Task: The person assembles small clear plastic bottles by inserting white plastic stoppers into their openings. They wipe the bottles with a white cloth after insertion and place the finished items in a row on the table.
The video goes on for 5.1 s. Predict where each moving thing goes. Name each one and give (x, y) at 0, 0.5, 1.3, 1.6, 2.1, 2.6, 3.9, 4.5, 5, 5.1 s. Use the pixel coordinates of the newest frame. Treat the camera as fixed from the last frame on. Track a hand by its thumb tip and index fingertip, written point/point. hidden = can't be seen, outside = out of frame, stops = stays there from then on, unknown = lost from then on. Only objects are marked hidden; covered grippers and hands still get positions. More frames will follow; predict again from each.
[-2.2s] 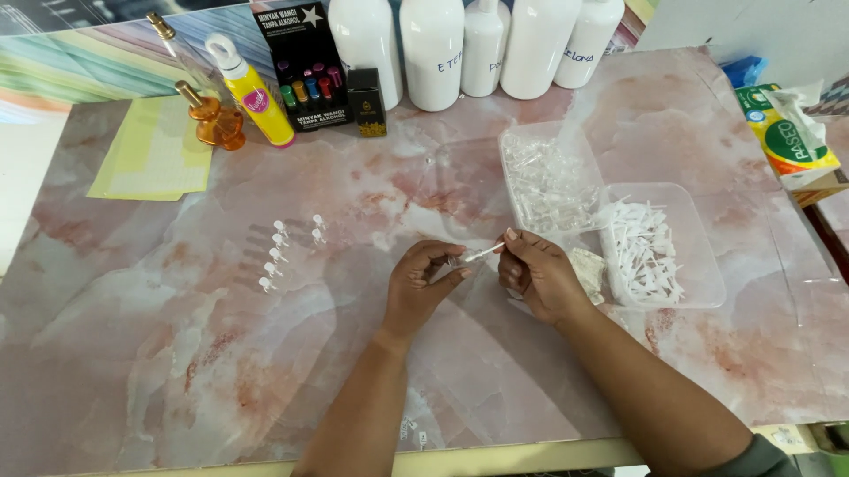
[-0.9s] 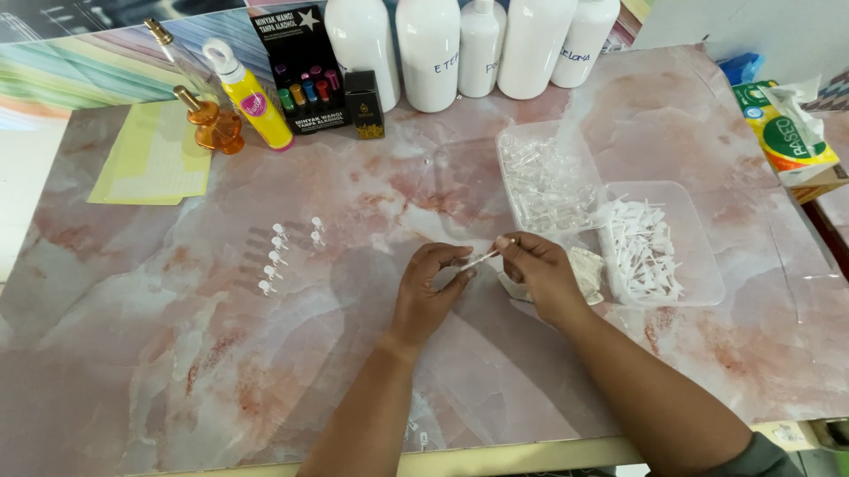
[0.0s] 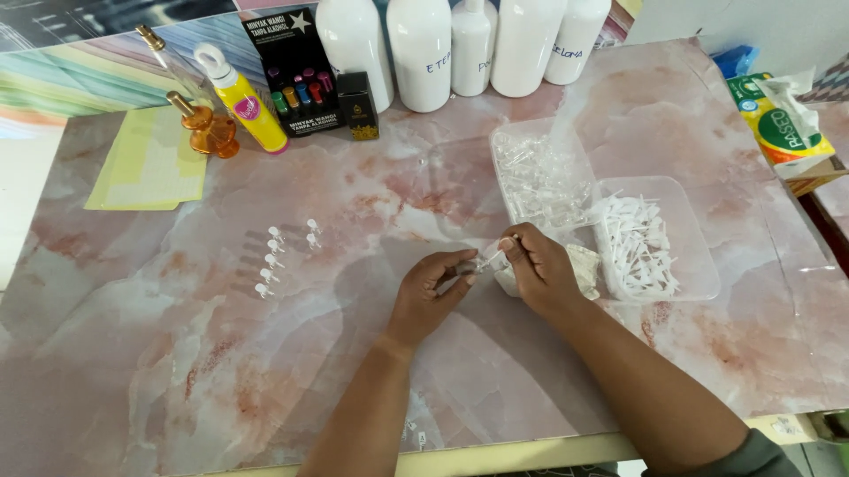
small clear bottle: (466, 268) (465, 271) (449, 268) (456, 263) (459, 270) (454, 261) (445, 267) (446, 276) stops
white cotton swab: (492, 258) (486, 264) (469, 263) (473, 260) (481, 258) (473, 252) (469, 261) (473, 269) stops
left hand: (475, 277)/(477, 252) (452, 259)/(471, 257) (437, 256)/(453, 256) (446, 259)/(454, 251) (464, 274)/(458, 242) (457, 268)/(462, 244) (455, 274)/(449, 251) (461, 281)/(454, 247) (436, 262)/(456, 277) (438, 259)/(458, 274)
right hand: (510, 238)/(502, 251) (493, 258)/(489, 255) (481, 256)/(473, 259) (481, 253)/(476, 255) (490, 246)/(484, 258) (481, 258)/(478, 261) (482, 252)/(477, 250) (485, 262)/(479, 254) (481, 263)/(477, 257) (489, 252)/(479, 262)

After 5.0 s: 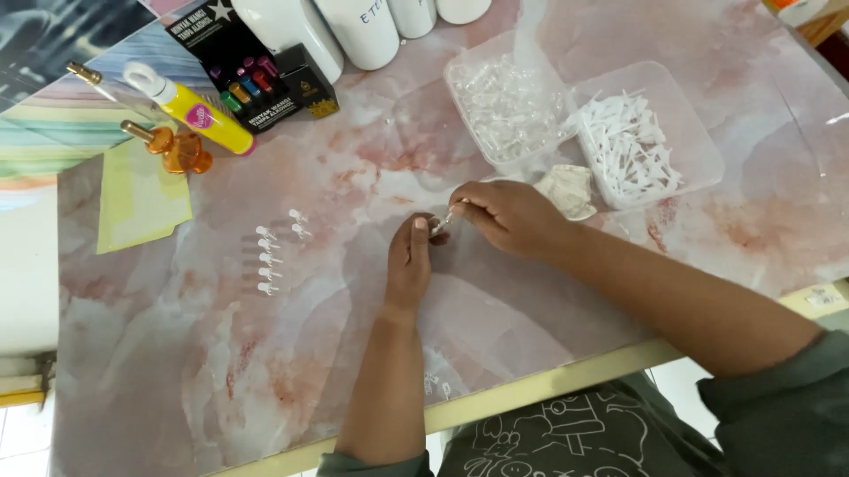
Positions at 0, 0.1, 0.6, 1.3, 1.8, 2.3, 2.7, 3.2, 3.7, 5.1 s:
small clear bottle: (438, 227) (434, 225) (443, 218) (454, 228) (467, 224) (462, 224) (452, 218) (458, 220) stops
white cotton swab: (448, 216) (451, 212) (472, 203) (479, 204) (480, 217) (474, 220) (478, 215) (474, 211) (482, 206) (477, 223)
left hand: (416, 217)/(442, 227) (416, 214)/(443, 224) (450, 223)/(443, 203) (469, 224)/(460, 215) (467, 228)/(448, 194) (459, 227)/(443, 193) (448, 220)/(431, 187) (459, 226)/(433, 188) (462, 227)/(435, 188) (468, 230)/(437, 195)
right hand: (456, 206)/(452, 202) (461, 194)/(456, 206) (487, 179)/(483, 194) (491, 182)/(480, 195) (483, 217)/(480, 220) (478, 216)/(474, 213) (484, 201)/(477, 205) (481, 205)/(476, 200) (491, 196)/(485, 195) (473, 219)/(463, 212)

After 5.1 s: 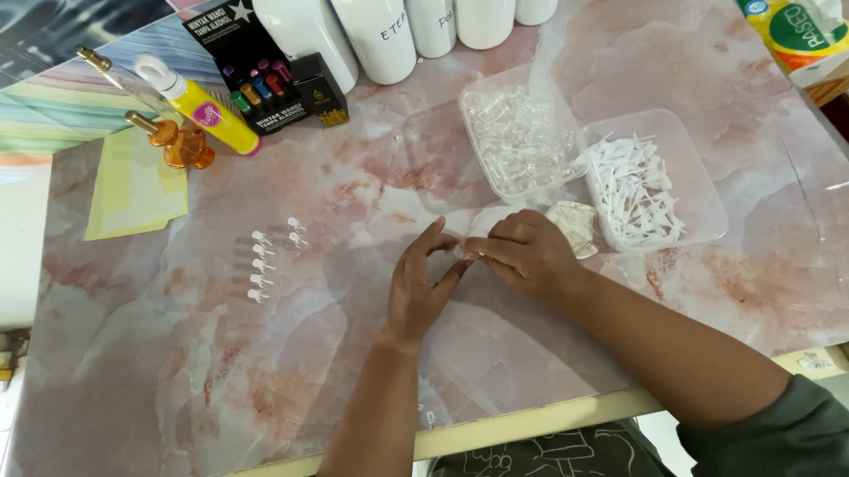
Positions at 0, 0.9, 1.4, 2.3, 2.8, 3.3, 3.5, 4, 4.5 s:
white cotton swab: (476, 254) (478, 247) (475, 249) (470, 248) (474, 239) (479, 247) (480, 244) (478, 245) (483, 237)
right hand: (473, 249)/(463, 242) (484, 244)/(477, 236) (478, 247)/(469, 240) (480, 250)/(466, 243) (481, 237)/(475, 231) (480, 243)/(468, 240) (488, 240)/(484, 237) (483, 242)/(470, 236) (482, 236)/(474, 252)

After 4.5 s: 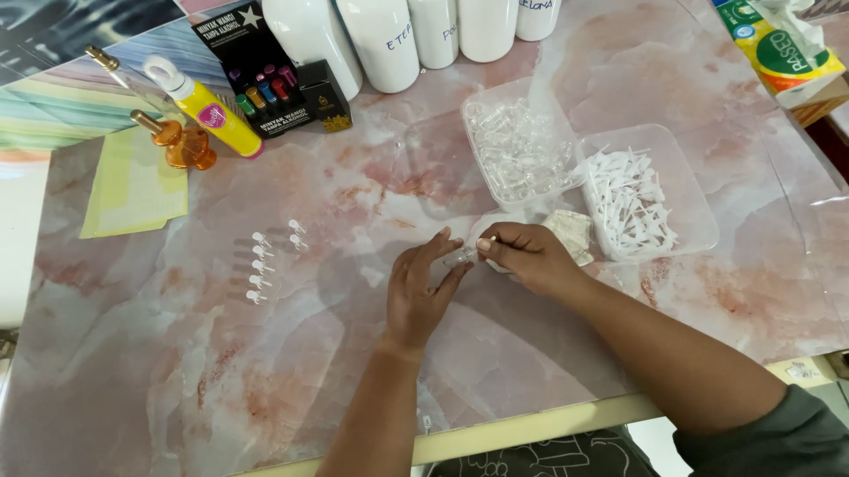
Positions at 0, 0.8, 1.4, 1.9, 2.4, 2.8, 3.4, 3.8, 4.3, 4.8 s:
small clear bottle: (466, 253) (466, 255) (432, 244) (419, 241) (423, 237) (440, 246) (458, 256) (457, 251) (451, 254) (448, 244)
white cotton swab: (483, 244) (479, 253) (484, 214) (466, 216) (472, 221) stops
white cloth: (568, 233) (568, 233) (568, 233) (568, 233) (502, 265) (524, 277) (458, 253) (463, 247) (450, 272) (462, 256)
left hand: (467, 262)/(446, 232) (464, 261)/(460, 228) (440, 252)/(431, 222) (429, 249)/(415, 217) (436, 247)/(416, 214) (459, 260)/(438, 225) (481, 275)/(462, 234) (470, 266)/(456, 229) (455, 258)/(452, 239) (453, 253)/(452, 228)
right hand: (483, 243)/(475, 258) (486, 254)/(485, 260) (505, 211)/(495, 219) (472, 235)/(466, 224) (506, 278)/(512, 252) (509, 270)/(508, 260) (478, 255)/(468, 241) (480, 259)/(472, 245) (463, 279)/(454, 267) (464, 263)/(455, 247)

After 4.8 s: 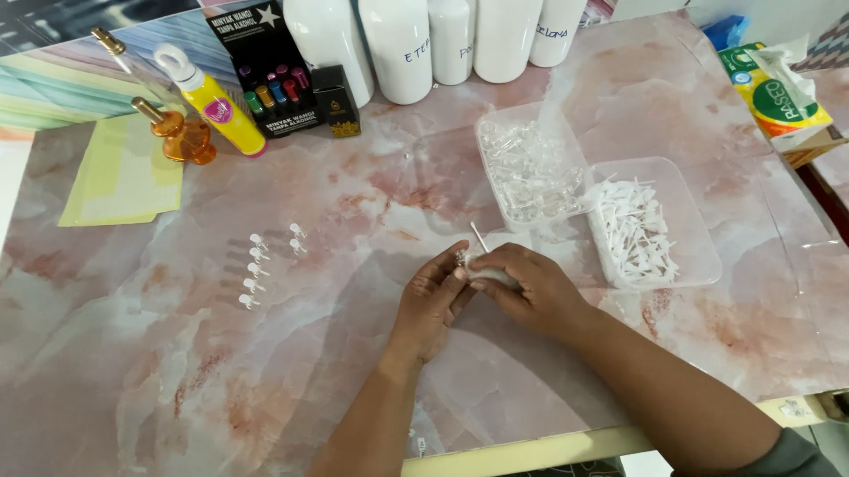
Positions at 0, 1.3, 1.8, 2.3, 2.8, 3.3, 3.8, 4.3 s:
white cloth: (491, 276) (501, 293) (502, 299) (499, 301) (502, 301) (501, 297) stops
left hand: (465, 269)/(463, 244) (480, 283)/(464, 246) (476, 274)/(468, 247) (472, 273)/(465, 244) (483, 278)/(469, 245) (476, 272)/(468, 244) (476, 275)/(465, 246) (469, 267)/(463, 238)
right hand: (477, 281)/(470, 264) (481, 271)/(478, 254) (480, 272)/(480, 246) (481, 275)/(482, 248) (487, 265)/(484, 255) (486, 267)/(506, 258) (487, 263)/(484, 248) (489, 257)/(483, 244)

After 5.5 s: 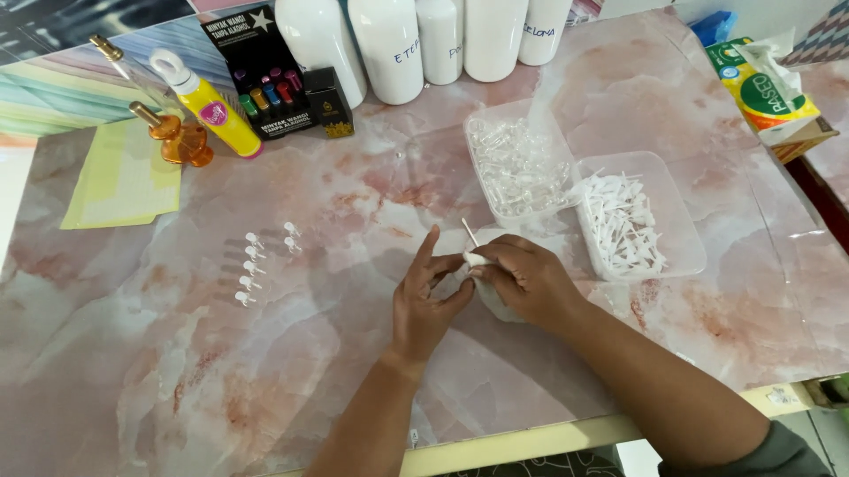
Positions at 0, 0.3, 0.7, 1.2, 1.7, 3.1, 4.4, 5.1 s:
small clear bottle: (463, 270) (459, 260) (463, 260) (480, 276) (461, 256) (478, 281) (455, 266) (454, 258)
white cloth: (492, 291) (499, 285) (499, 287) (510, 290) (498, 264) (510, 313) (514, 295) (576, 270)
left hand: (471, 280)/(429, 228) (454, 270)/(421, 220) (465, 275)/(416, 221) (485, 293)/(433, 223) (452, 265)/(411, 224) (486, 290)/(474, 264) (459, 271)/(428, 237) (454, 271)/(426, 220)
right hand: (475, 264)/(472, 250) (483, 258)/(494, 230) (480, 261)/(475, 251) (494, 261)/(476, 260) (491, 255)/(481, 246) (475, 255)/(466, 266) (487, 249)/(484, 258) (480, 261)/(474, 245)

